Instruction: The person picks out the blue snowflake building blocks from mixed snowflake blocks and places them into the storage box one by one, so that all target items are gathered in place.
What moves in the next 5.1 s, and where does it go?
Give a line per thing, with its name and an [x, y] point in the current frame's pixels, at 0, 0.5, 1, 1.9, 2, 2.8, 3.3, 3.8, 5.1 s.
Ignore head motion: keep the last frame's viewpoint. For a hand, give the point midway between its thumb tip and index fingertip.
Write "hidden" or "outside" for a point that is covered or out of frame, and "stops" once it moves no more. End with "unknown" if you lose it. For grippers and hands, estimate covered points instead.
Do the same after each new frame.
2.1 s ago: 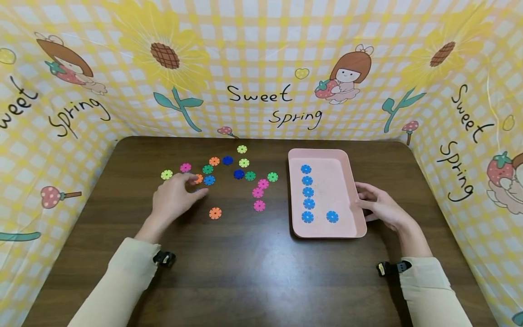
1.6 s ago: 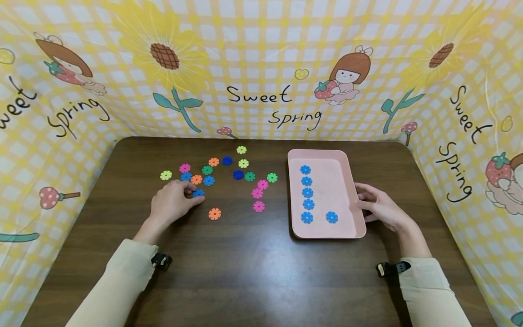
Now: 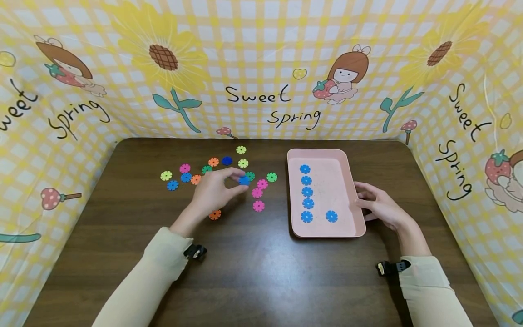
blue snowflake block: [244, 181] [292, 186] [325, 197] [330, 201] stops
left hand: [239, 182] [285, 186] [318, 197] [322, 199] [322, 198] [276, 180] [227, 175] [204, 178] [210, 179]

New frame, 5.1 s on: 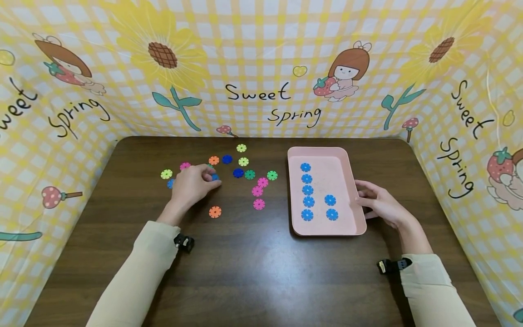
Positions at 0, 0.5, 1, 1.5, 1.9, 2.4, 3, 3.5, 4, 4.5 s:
blue snowflake block: [215, 177] [249, 172] [297, 175] [322, 184] [325, 186] stops
left hand: [211, 178] [243, 172] [290, 175] [315, 185] [317, 185] [320, 184] [306, 180] [257, 174] [195, 174] [171, 181]

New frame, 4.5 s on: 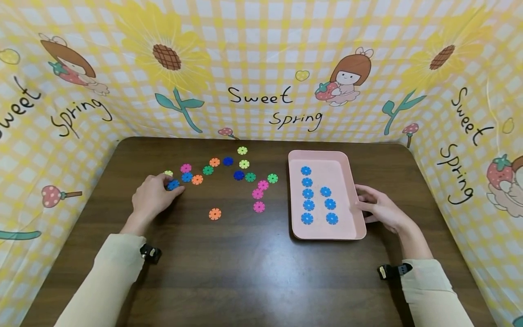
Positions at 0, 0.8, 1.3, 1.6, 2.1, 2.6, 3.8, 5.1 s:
blue snowflake block: [173, 184] [174, 186] [201, 176] [229, 174] [280, 171] [317, 175] [323, 180] [322, 180]
left hand: [172, 182] [172, 185] [197, 176] [223, 175] [274, 171] [309, 175] [312, 175] [206, 172]

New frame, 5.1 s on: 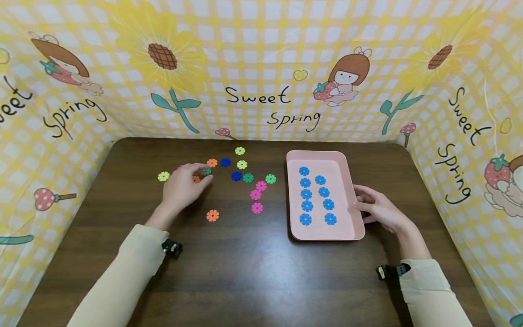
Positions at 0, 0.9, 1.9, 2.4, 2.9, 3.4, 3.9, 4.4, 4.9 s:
blue snowflake block: hidden [184, 178] [188, 181] [219, 172] [274, 164] [312, 162] [319, 166] stops
left hand: [203, 172] [179, 178] [182, 180] [212, 172] [267, 164] [304, 161] [312, 164] [313, 164] [299, 165]

